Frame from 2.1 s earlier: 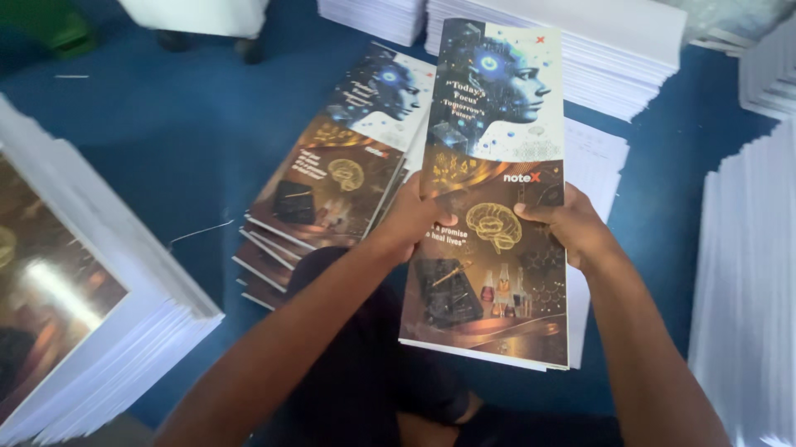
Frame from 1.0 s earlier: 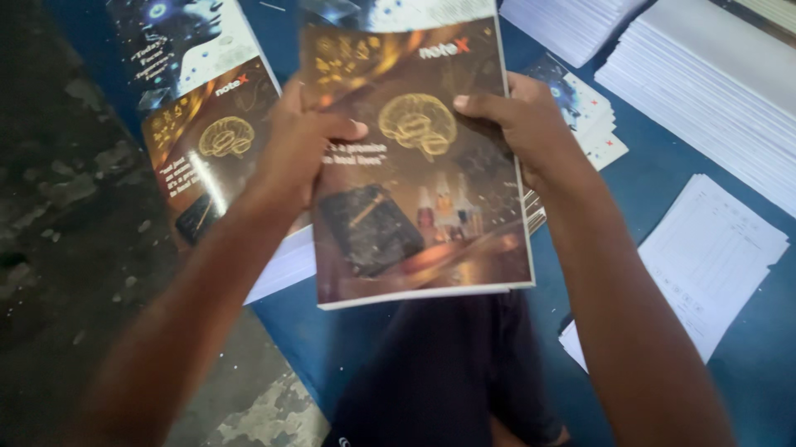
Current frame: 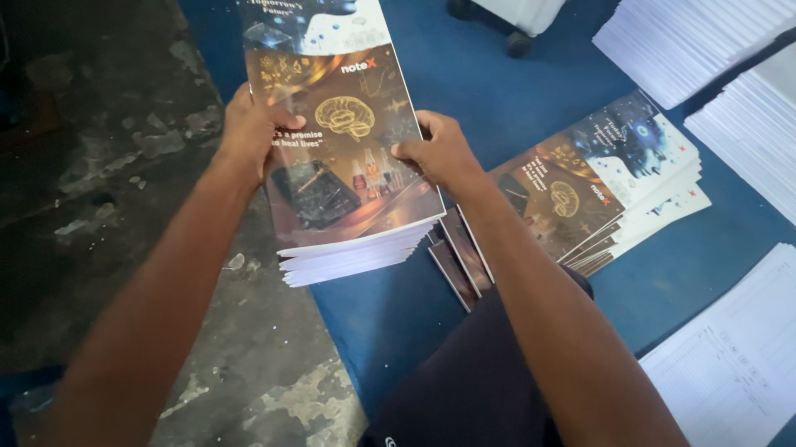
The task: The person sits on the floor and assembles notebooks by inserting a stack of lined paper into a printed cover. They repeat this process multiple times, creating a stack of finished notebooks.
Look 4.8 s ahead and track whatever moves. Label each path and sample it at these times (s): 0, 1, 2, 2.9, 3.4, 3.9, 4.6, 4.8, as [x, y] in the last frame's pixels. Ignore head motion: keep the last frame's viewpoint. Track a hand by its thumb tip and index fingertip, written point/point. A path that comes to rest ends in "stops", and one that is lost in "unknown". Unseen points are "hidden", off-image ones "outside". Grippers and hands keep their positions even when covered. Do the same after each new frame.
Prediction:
left hand: [296, 116]/[284, 84] [308, 137]/[267, 112] [294, 139]/[284, 116] [309, 113]/[275, 57] [527, 115]/[525, 74] [739, 211]/[739, 183] [750, 350]/[744, 337] [722, 356]/[718, 344]
right hand: [395, 147]/[394, 132] [395, 161]/[395, 144] [394, 163]/[399, 131] [441, 137]/[467, 120] [609, 175]/[640, 145] [716, 271]/[746, 250] [776, 425]/[791, 417] [763, 436]/[783, 437]

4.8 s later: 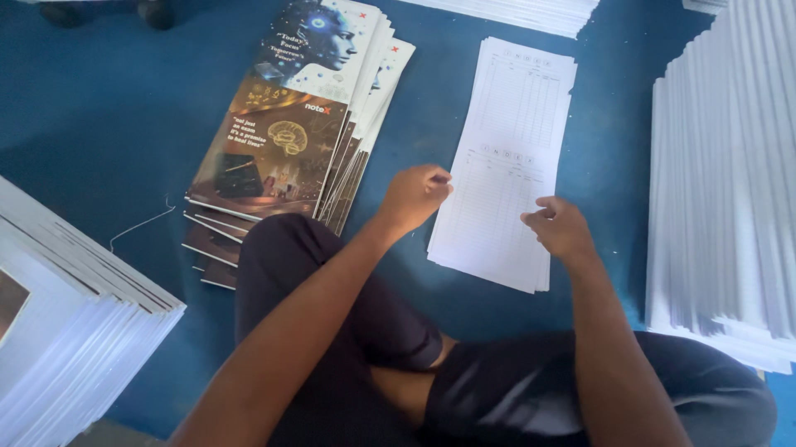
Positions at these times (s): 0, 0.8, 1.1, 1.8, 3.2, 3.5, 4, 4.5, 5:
folded white index sheet: [505, 159] [509, 157] [508, 156] [508, 151] [509, 151] [491, 153] [470, 152] [475, 152] [482, 154]
left hand: [451, 188]/[449, 178] [439, 243]/[451, 213] [441, 250]/[454, 217] [445, 253]/[457, 219] [486, 191]/[473, 208] [441, 171]/[434, 178] [384, 163]/[377, 169] [379, 176]/[370, 176] [387, 184]/[377, 181]
right hand: [525, 216]/[541, 203] [524, 231]/[551, 221] [526, 231]/[551, 224] [532, 227]/[552, 220] [484, 213]/[484, 209] [503, 210]/[521, 205] [521, 234]/[564, 225] [555, 222]/[564, 224] [571, 231]/[576, 230]

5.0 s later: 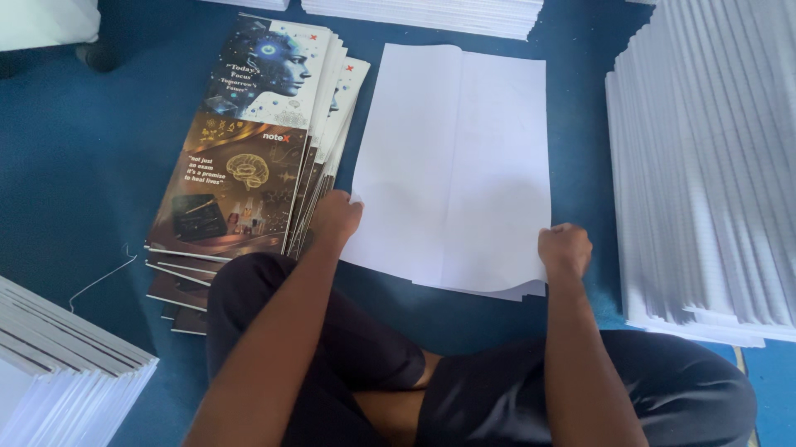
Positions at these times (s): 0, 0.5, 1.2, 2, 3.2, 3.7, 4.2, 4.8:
left hand: [360, 205]/[350, 202] [358, 210]/[346, 200] [366, 196]/[357, 190] [441, 181]/[440, 179] [752, 130]/[767, 165] outside outside/[771, 199] [684, 206]/[673, 203]
right hand: [547, 234]/[552, 232] [548, 241]/[560, 234] [524, 220]/[536, 209] outside [790, 137]/outside outside outside outside

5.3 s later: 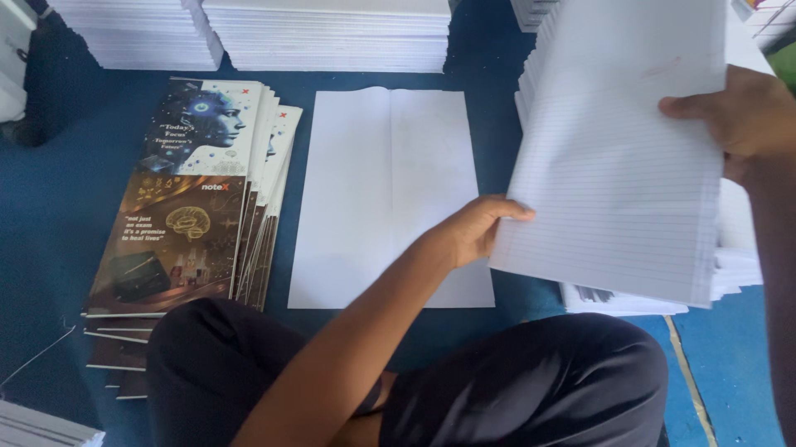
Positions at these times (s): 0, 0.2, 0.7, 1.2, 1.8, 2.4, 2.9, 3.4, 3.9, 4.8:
folded white index sheet: [392, 195] [392, 195] [377, 194] [368, 199] [347, 194] [402, 187] [422, 196] [407, 197] [401, 199] [400, 198]
bundle of lined paper: [622, 137] [562, 136] [467, 154] [444, 176] [437, 183] [445, 189] hidden hidden hidden hidden
left hand: [534, 211]/[538, 212] [469, 215]/[472, 215] [323, 236]/[289, 225] [314, 238]/[302, 220] [315, 224]/[321, 202] [385, 200]/[403, 215] [367, 218]/[363, 209] [351, 201]/[371, 204] stops
right hand: [663, 105]/[671, 82] [600, 111]/[609, 91] [489, 162]/[491, 139] [467, 186]/[472, 177] [459, 183]/[462, 170] [452, 197]/[457, 184] [457, 206]/[459, 191] [445, 208]/[446, 195] [436, 208]/[438, 196] [435, 206]/[436, 197]

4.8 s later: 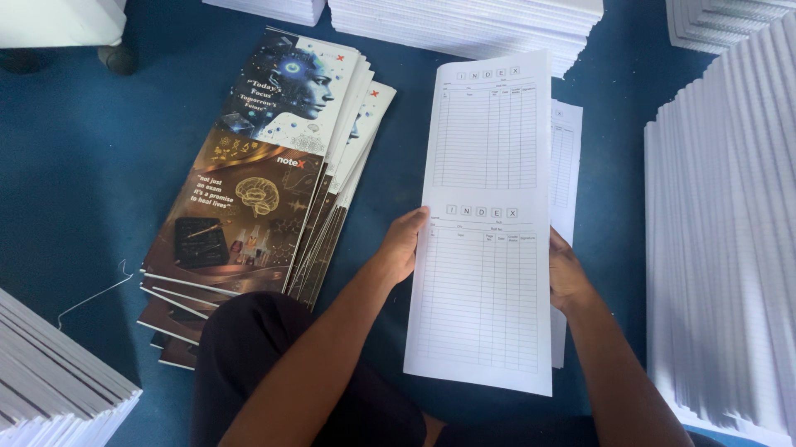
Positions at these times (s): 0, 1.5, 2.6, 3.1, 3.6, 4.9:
folded white index sheet: [488, 217] [482, 213] [487, 205] [489, 216] [504, 225] [497, 237]
left hand: [427, 206]/[444, 212] [440, 219]/[443, 226] [452, 222]/[458, 216] [461, 232]/[461, 225] [444, 228]/[448, 230] [421, 224]/[422, 225]
right hand: [522, 234]/[521, 222] [512, 238]/[514, 216] [569, 204]/[535, 208] [514, 228]/[522, 218] [527, 232]/[536, 225] [519, 238]/[524, 231]

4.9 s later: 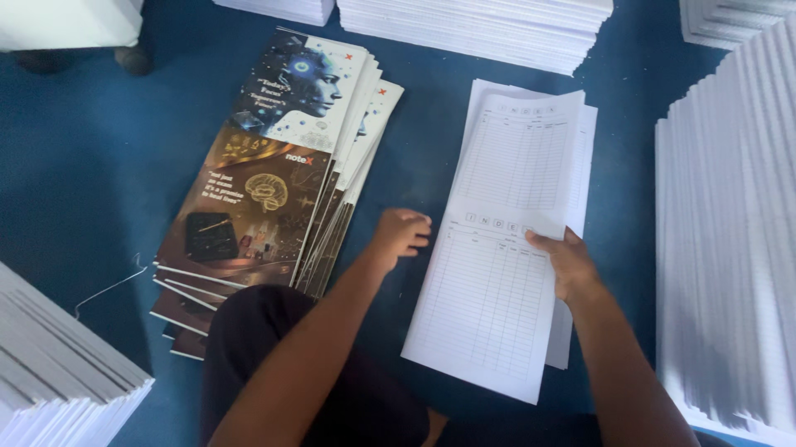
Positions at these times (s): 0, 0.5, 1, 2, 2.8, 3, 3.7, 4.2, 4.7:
folded white index sheet: [504, 233] [500, 234] [502, 232] [554, 223] [556, 216] [554, 218] [546, 264] [544, 274] [559, 238]
printed noteX cover: [274, 145] [276, 145] [283, 150] [438, 186] [463, 190] [472, 198] [496, 225] [482, 211] [494, 210]
left hand: [428, 221]/[429, 222] [328, 203]/[284, 170] [342, 207]/[321, 177] [462, 223]/[455, 218] [482, 223]/[478, 221] [499, 234]/[494, 231] [523, 270]/[513, 256] [419, 195]/[428, 194] [424, 193]/[437, 190]
right hand: [526, 234]/[531, 227] [525, 234]/[532, 227] [527, 232]/[534, 225] [582, 223]/[588, 215] [584, 218]/[593, 206] [567, 221]/[577, 210] [539, 235]/[541, 221] [539, 228]/[540, 209] [533, 231]/[535, 209]

